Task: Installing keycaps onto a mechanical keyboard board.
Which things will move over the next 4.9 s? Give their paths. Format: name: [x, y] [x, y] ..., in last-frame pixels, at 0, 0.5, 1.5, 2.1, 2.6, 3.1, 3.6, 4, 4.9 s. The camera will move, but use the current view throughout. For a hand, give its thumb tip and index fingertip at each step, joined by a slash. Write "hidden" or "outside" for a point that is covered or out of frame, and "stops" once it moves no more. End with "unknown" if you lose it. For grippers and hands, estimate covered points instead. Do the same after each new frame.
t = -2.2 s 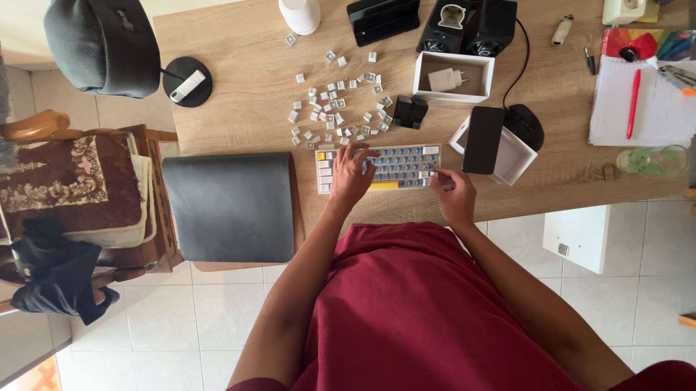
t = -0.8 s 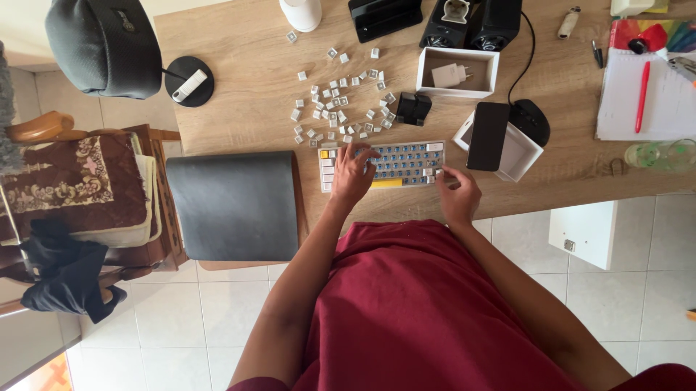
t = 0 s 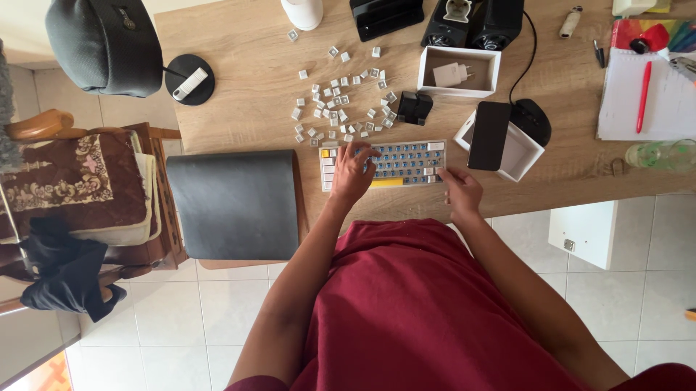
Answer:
left hand: [370, 162]/[376, 156] [402, 198]/[402, 159] [397, 197]/[401, 161] [323, 180]/[314, 173] [323, 184]/[319, 175] [319, 190]/[319, 175] [320, 191]/[320, 176] [323, 186]/[320, 176] [326, 180]/[318, 177]
right hand: [441, 170]/[448, 170] [438, 170]/[442, 167] [437, 171]/[439, 169] [438, 170]/[439, 170] [436, 173]/[439, 174] [439, 170]/[443, 178] [439, 168]/[440, 173] [407, 145]/[410, 147] [378, 151]/[379, 151]

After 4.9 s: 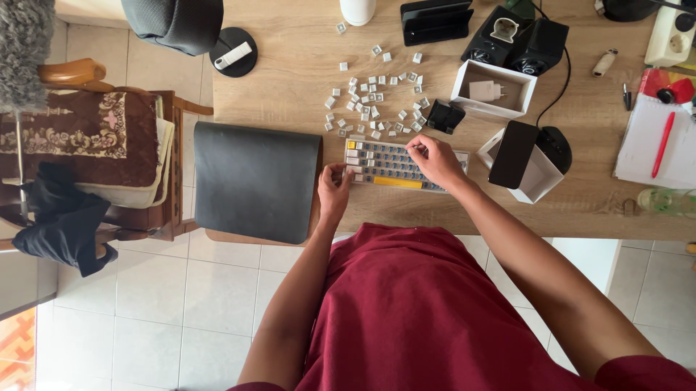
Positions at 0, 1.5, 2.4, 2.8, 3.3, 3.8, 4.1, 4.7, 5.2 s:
white keycap: hidden hidden [364, 110] [346, 112] [346, 120] [353, 122] [353, 122] [357, 150] [368, 187]
white keycap: hidden hidden hidden hidden hidden [337, 134] [338, 142] [341, 159] [349, 185]
left hand: [351, 170]/[343, 166] [351, 173]/[342, 168] [343, 162]/[338, 156] [348, 133]/[344, 120] [338, 134]/[339, 124] [346, 130]/[338, 119] [344, 129]/[338, 120] [349, 155]/[348, 145] [356, 191]/[345, 183]
right hand: [409, 150]/[410, 150] [409, 144]/[410, 143] [363, 113]/[366, 106] [346, 117]/[348, 105] [346, 124]/[349, 114] [340, 125]/[346, 118] [343, 129]/[345, 120] [360, 157]/[365, 148] [372, 191]/[376, 183]

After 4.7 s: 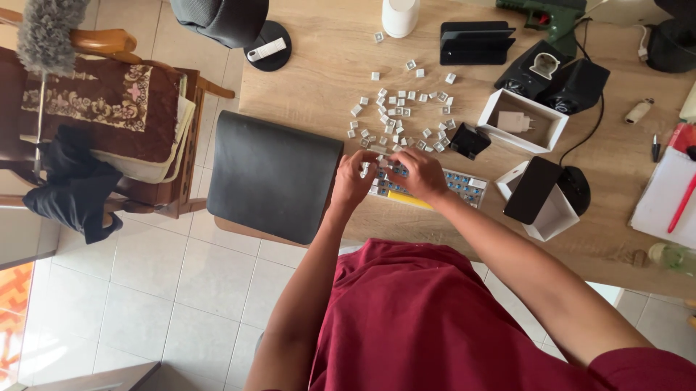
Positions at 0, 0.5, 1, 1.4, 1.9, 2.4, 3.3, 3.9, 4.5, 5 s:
white keycap: [383, 162] [387, 198] [385, 197] [386, 197] [385, 196] [384, 196] hidden hidden hidden [385, 197]
white keycap: [364, 167] [368, 194] [373, 195] stops
left hand: [374, 166]/[374, 155] [374, 201]/[365, 192] [382, 197]/[356, 180] [382, 197]/[358, 180] [383, 198]/[359, 180] [378, 197]/[358, 179] [383, 196]/[357, 178] stops
right hand: [386, 169]/[392, 161] [390, 204]/[396, 197] [386, 204]/[392, 197] [387, 203]/[394, 196] [387, 203]/[392, 194] [386, 203]/[393, 196] [385, 199]/[394, 196] [392, 194]/[404, 191] [424, 188]/[431, 188] [422, 190]/[431, 190]

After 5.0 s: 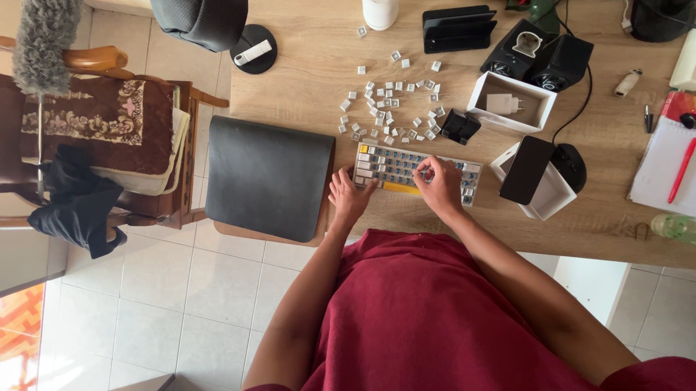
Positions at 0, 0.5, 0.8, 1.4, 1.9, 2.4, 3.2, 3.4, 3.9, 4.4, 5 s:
left hand: [377, 183]/[350, 168] [367, 181]/[353, 168] [362, 180]/[353, 168] [362, 178]/[353, 170] [360, 178]/[351, 170] [360, 179]/[351, 171] [360, 180]/[350, 172] [360, 180]/[350, 172] [358, 181]/[350, 172] [358, 143]/[351, 138] [344, 115]/[331, 105]
right hand: [413, 173]/[421, 172] [414, 172]/[422, 171] [413, 172]/[421, 171] [404, 154]/[408, 151] [378, 174]/[379, 163] [388, 202]/[380, 185] [390, 198]/[379, 181] [384, 178]/[381, 165] [384, 125]/[390, 117] [386, 125]/[388, 121] [360, 120]/[361, 111]

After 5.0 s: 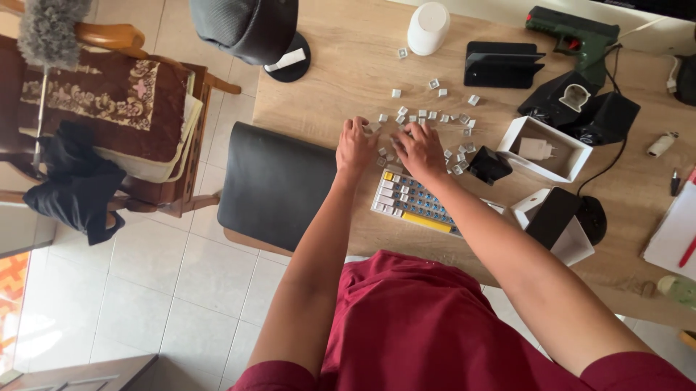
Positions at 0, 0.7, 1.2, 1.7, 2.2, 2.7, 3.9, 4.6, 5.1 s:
white keycap: [367, 129] [374, 134] [380, 138] [379, 155] [383, 150] [381, 154] [377, 156] [381, 160] [378, 162]
left hand: [377, 135]/[365, 123] [395, 129]/[383, 128] [390, 137]/[389, 130] [381, 156]/[382, 151] [387, 151]/[387, 146] [386, 154]/[386, 149] [385, 156]/[385, 150] [399, 161]/[394, 155] [400, 164]/[391, 161]
right hand: [394, 145]/[396, 135] [433, 125]/[432, 114] [440, 152]/[440, 145] [446, 172]/[450, 167] [442, 172]/[446, 168] [421, 166]/[424, 164] [416, 164]/[423, 160] [413, 165]/[418, 160] [402, 169]/[407, 159]

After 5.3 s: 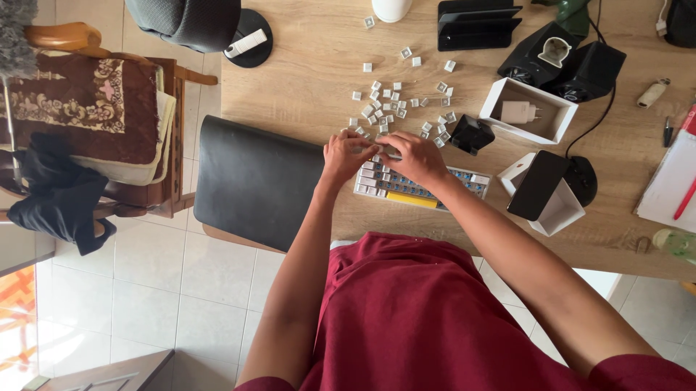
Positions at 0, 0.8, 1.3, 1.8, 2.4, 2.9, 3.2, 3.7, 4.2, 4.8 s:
white keycap: [358, 149] hidden hidden hidden [385, 199] hidden hidden hidden hidden hidden
white keycap: [381, 147] [393, 151] [398, 160] [394, 168] [402, 180] [403, 190] stops
left hand: [377, 149]/[370, 145] [387, 152]/[383, 145] [394, 162]/[390, 153] [391, 169]/[387, 161] [388, 199]/[388, 187] [388, 199]/[387, 186] [388, 199]/[389, 184] [381, 197]/[388, 178] stops
right hand: [380, 155]/[380, 143] [391, 162]/[393, 148] [400, 174]/[403, 162] [395, 177]/[398, 167] [402, 183]/[410, 175] [403, 195]/[409, 187] stops

